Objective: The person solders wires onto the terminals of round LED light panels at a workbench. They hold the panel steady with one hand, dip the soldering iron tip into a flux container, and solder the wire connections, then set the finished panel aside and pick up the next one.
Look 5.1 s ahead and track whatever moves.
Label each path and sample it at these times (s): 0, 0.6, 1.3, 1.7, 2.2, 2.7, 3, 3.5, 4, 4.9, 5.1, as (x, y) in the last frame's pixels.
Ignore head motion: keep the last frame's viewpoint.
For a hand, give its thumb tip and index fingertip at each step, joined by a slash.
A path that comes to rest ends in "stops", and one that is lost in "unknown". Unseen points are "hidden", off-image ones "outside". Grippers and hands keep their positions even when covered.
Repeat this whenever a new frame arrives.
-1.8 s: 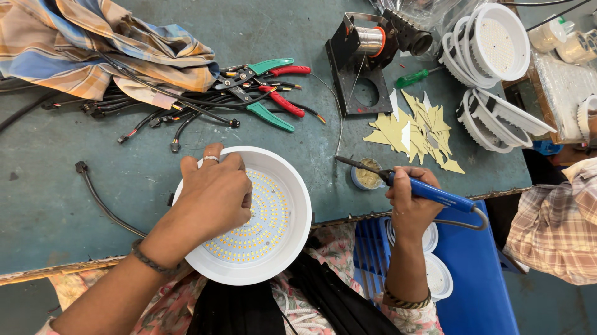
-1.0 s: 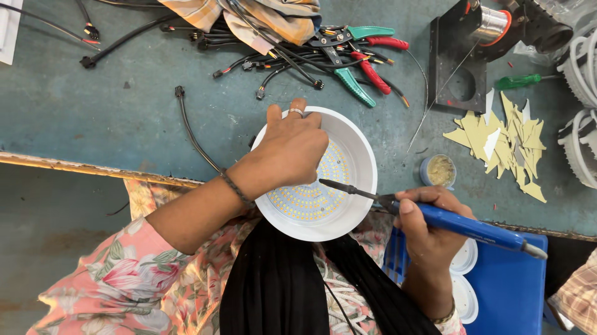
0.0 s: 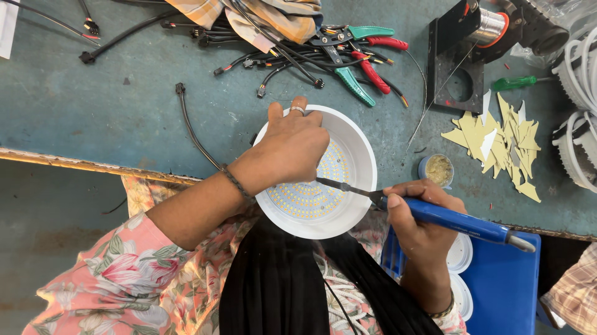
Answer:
blue-handled soldering iron: (420, 209) (430, 199) (423, 185) (422, 194) (425, 193) (418, 184) (415, 182) (438, 177) (424, 174) (427, 175) (448, 173)
right hand: (394, 197)/(397, 194) (408, 187)/(407, 185) (401, 173)/(401, 173) (399, 183)/(398, 180) (403, 181)/(403, 179) (391, 176)/(391, 174) (386, 174)/(385, 171) (413, 165)/(410, 163) (396, 164)/(394, 164) (408, 164)/(406, 163) (450, 164)/(444, 160)

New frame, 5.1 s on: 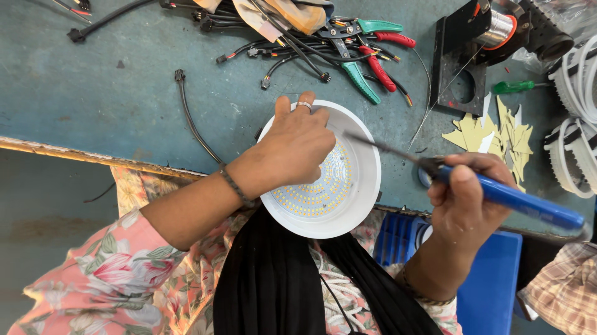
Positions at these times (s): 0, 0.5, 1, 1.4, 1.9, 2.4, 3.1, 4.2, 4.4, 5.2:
blue-handled soldering iron: (459, 178) (396, 178) (407, 161) (418, 141) (423, 158) (385, 179) (368, 167) (466, 196) (467, 185) (394, 169)
round white LED panel with black cable: (319, 168) (324, 173) (328, 190) (332, 182) (337, 182) (332, 182) (325, 178) (314, 182) (311, 183) (325, 175)
small round flux container: (426, 175) (426, 175) (426, 175) (426, 175) (426, 175) (426, 175) (426, 175) (426, 175) (435, 174) (360, 178)
left hand: (303, 163)/(311, 153) (313, 165)/(320, 159) (308, 197)/(306, 181) (304, 194)/(308, 180) (324, 197)/(329, 194) (327, 191)/(329, 188) (319, 185)/(319, 180) (315, 190)/(316, 181) (311, 193)/(316, 184) (318, 181)/(318, 175)
right hand: (461, 169)/(454, 165) (371, 197)/(398, 178) (370, 184)/(410, 156) (374, 164)/(419, 134) (377, 174)/(422, 154) (368, 198)/(388, 179) (351, 193)/(385, 163) (413, 192)/(468, 181) (411, 187)/(465, 177) (350, 203)/(384, 169)

